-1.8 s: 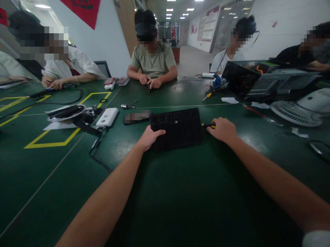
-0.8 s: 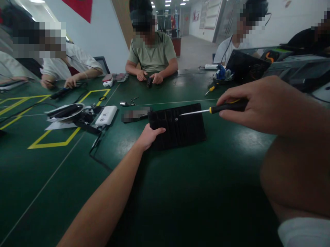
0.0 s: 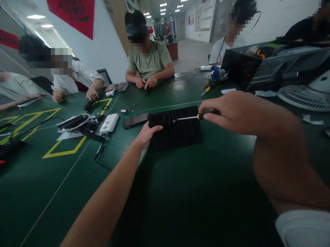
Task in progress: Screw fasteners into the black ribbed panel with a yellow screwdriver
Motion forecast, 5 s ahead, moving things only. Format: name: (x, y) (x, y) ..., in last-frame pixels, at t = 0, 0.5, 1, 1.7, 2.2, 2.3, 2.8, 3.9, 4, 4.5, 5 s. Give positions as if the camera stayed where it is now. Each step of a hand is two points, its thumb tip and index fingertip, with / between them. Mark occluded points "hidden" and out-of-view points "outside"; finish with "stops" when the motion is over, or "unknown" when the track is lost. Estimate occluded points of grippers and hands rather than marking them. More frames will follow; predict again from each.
yellow and black screwdriver: (200, 117) (207, 114) (198, 117) (195, 114) (195, 115) (194, 115) (193, 116) stops
right hand: (204, 116)/(201, 117) (213, 112)/(207, 113) (203, 118)/(200, 119) (202, 117)/(198, 117) (203, 115)/(197, 114) (203, 115)/(197, 114) (201, 116)/(195, 114) (200, 117)/(196, 116) (200, 118)/(196, 116) stops

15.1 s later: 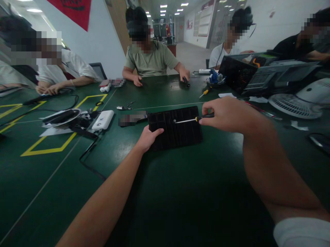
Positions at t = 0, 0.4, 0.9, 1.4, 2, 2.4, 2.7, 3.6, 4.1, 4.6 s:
right hand: (201, 120)/(205, 119) (199, 117)/(206, 121) (198, 118)/(204, 122) (202, 121)/(203, 119) (198, 118)/(203, 121) (202, 121)/(204, 120) (200, 119)/(203, 120) (201, 120)/(204, 118) (201, 116)/(202, 113) (199, 116)/(201, 115)

